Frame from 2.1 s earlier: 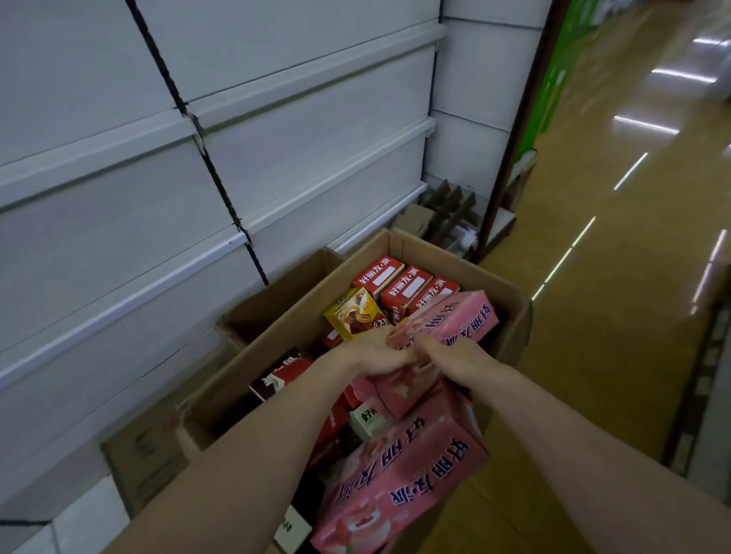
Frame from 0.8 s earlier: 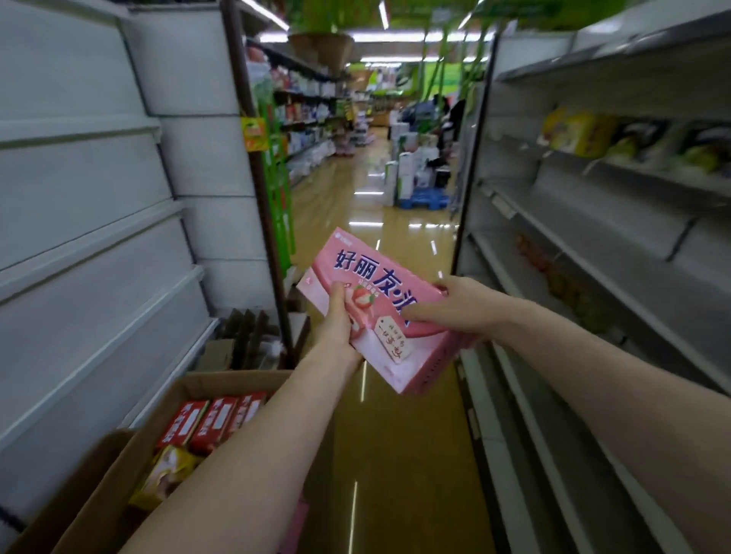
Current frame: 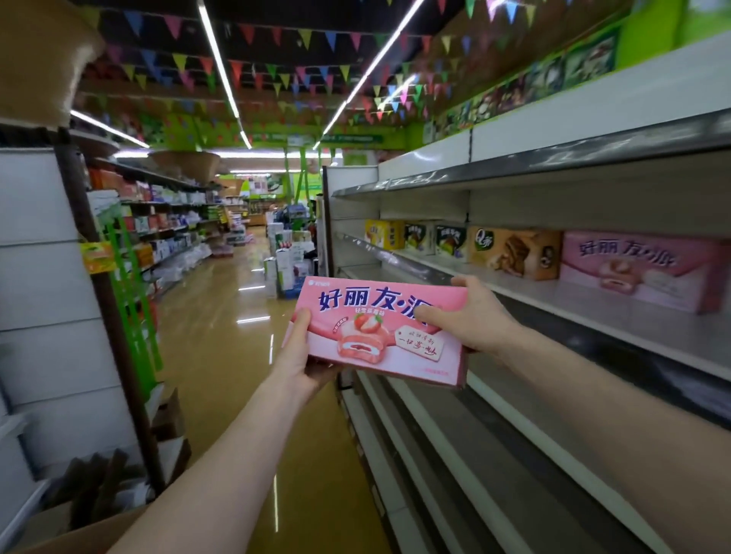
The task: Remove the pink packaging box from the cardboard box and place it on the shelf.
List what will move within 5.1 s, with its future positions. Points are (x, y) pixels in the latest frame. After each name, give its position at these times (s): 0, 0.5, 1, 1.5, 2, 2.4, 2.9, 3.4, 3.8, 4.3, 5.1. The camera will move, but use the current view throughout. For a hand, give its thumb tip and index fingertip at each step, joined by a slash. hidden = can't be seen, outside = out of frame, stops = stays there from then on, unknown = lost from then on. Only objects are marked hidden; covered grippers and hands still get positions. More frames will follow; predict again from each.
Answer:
pink strawberry pie box: (383, 329) (462, 276) (578, 269) (597, 270) (601, 272) (607, 268) (604, 265) (583, 254) (558, 269) stops
left hand: (320, 309)/(330, 320) (419, 269)/(426, 282) (521, 256)/(521, 264) (562, 257)/(555, 257) (572, 265)/(571, 226) (578, 260)/(569, 232) (575, 277)/(577, 220) (542, 261)/(544, 231) (456, 286)/(453, 273) (288, 415)/(276, 389) outside
right hand: (413, 308)/(451, 278) (507, 268)/(547, 247) (645, 240)/(679, 241) (650, 276)/(679, 244) (650, 285)/(662, 242) (662, 267)/(672, 237) (637, 295)/(652, 262) (580, 266)/(588, 245) (479, 288)/(481, 283) (305, 402)/(312, 396) outside

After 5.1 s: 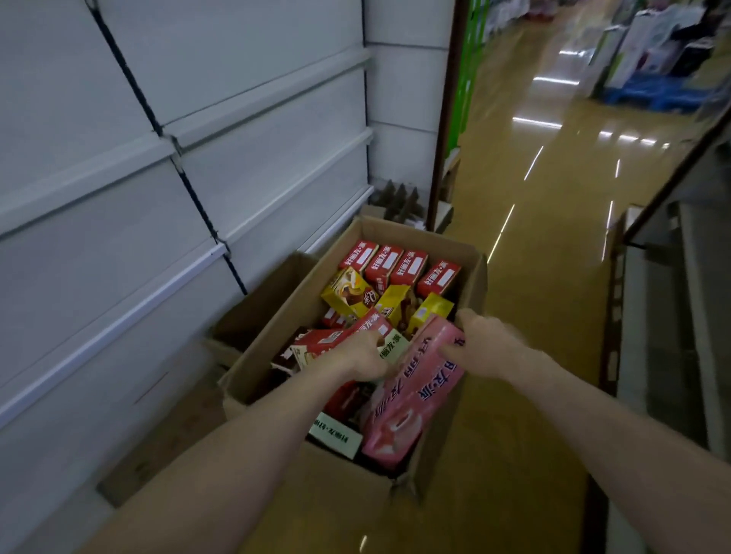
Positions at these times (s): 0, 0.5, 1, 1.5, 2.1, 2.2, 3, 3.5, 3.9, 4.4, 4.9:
pink strawberry pie box: (413, 388) (412, 385) (413, 307) (498, 257) outside outside hidden hidden hidden hidden hidden
left hand: (400, 372)/(382, 340) (417, 396)/(392, 348) (427, 298)/(388, 273) (467, 206)/(475, 248) outside outside unknown
right hand: (439, 344)/(451, 332) (428, 340)/(460, 329) (423, 269)/(447, 257) (524, 279)/(531, 247) outside outside unknown

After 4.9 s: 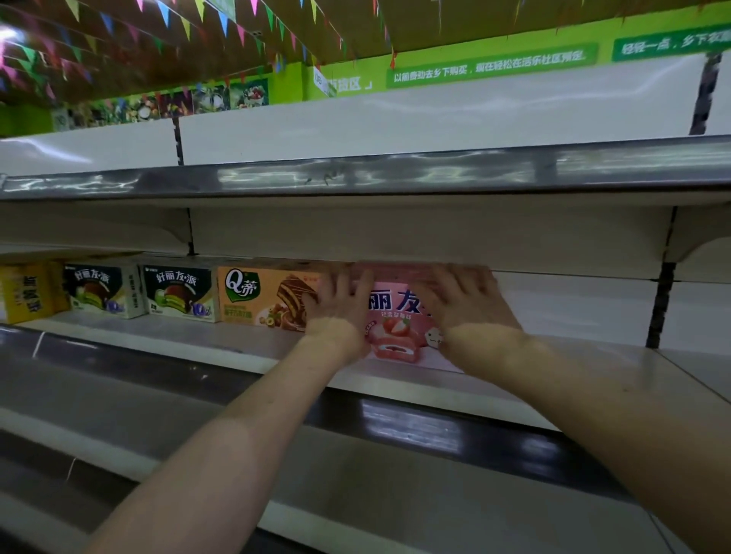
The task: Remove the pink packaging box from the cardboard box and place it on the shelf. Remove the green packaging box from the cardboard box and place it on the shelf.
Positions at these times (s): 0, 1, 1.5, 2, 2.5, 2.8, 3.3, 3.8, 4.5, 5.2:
pink strawberry pie box: (409, 326) (475, 365) stops
left hand: (372, 343)/(365, 265) (239, 497)/(208, 485) unknown
right hand: (441, 331)/(414, 271) (306, 508)/(277, 487) unknown

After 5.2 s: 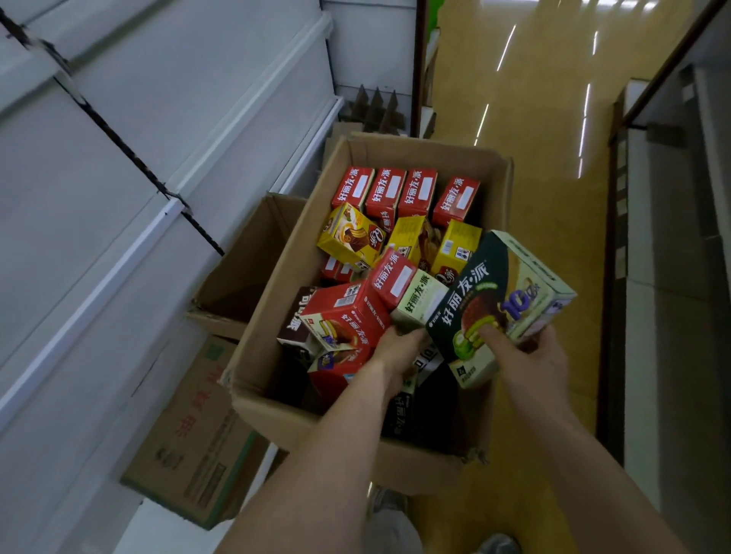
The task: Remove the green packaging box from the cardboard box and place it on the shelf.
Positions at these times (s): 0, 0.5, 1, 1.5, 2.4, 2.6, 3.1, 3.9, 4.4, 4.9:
large green matcha pie box: (497, 306) (509, 304) (507, 313) (494, 313) (461, 275) (485, 215) hidden hidden hidden hidden
left hand: (430, 332)/(419, 324) (426, 280)/(422, 307) (425, 282)/(426, 306) (430, 306)/(431, 304) (419, 274)/(431, 280) (434, 236)/(437, 227) outside unknown
right hand: (487, 324)/(502, 310) (496, 320)/(512, 309) (497, 322)/(513, 311) (488, 323)/(502, 314) (463, 280)/(478, 272) (495, 229)/(495, 229) outside unknown

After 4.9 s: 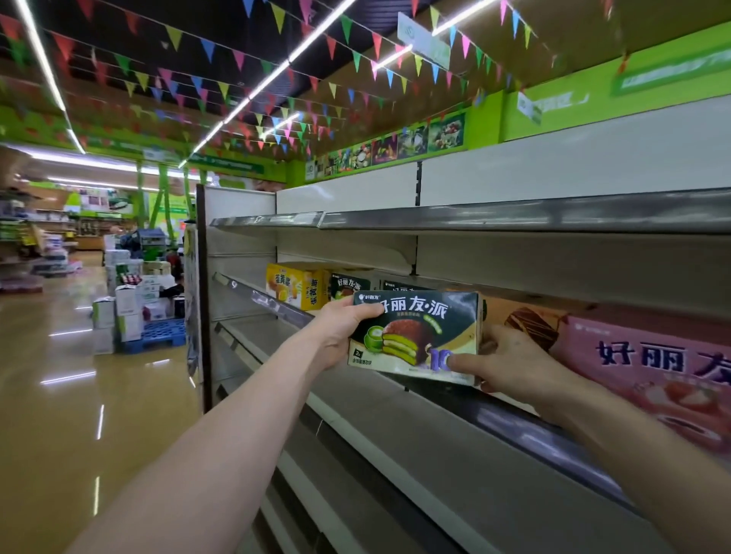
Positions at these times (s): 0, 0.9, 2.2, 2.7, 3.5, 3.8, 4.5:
large green matcha pie box: (415, 336) (399, 317) (409, 311) (399, 306) (390, 334) (390, 334) hidden
left hand: (383, 312)/(382, 308) (385, 308)/(381, 279) (387, 311)/(392, 271) (380, 315)/(379, 273) (237, 412)/(231, 385) outside/(64, 522) unknown
right hand: (446, 359)/(451, 343) (413, 333)/(422, 333) (411, 308)/(421, 304) (395, 316)/(399, 306) (276, 407)/(275, 402) outside/(136, 543) unknown

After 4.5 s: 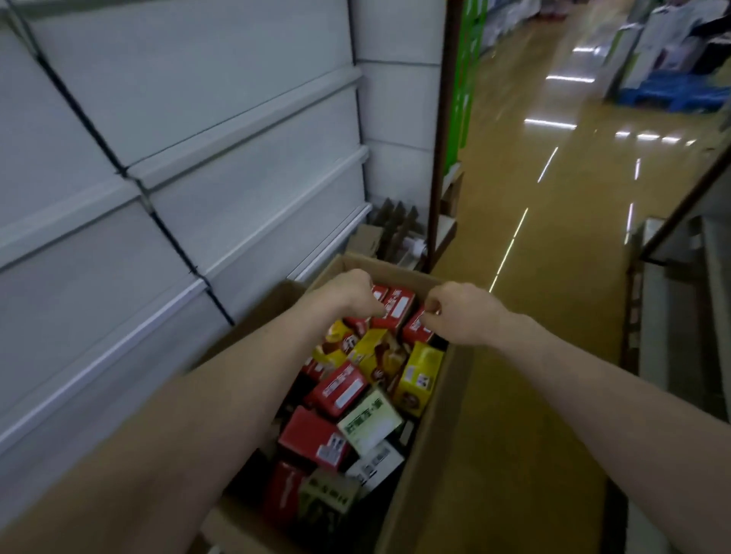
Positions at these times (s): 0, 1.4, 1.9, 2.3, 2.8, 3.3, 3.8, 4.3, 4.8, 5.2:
small green matcha pie box: (369, 420) (362, 419) (364, 411) (373, 394) (379, 388) (352, 408) (353, 419) (370, 368) (490, 243) (560, 85)
small green matcha pie box: (326, 504) (326, 504) (326, 504) (326, 504) (326, 504) (317, 499) (310, 495) (328, 444) (405, 282) (448, 143)
left hand: (387, 311)/(375, 297) (356, 414)/(360, 426) (370, 430)/(354, 407) (330, 404)/(328, 395) (327, 406)/(339, 402) (346, 508)/(357, 489) (342, 511)/(363, 474) (327, 419)/(306, 407) (402, 266)/(395, 266) (470, 123)/(461, 132)
right hand: (420, 315)/(428, 317) (386, 421)/(386, 395) (377, 414)/(392, 399) (384, 398)/(394, 396) (397, 384)/(396, 394) (372, 420)/(383, 403) (360, 433)/(381, 401) (381, 382)/(379, 375) (492, 276)/(479, 268) (559, 150)/(544, 166)

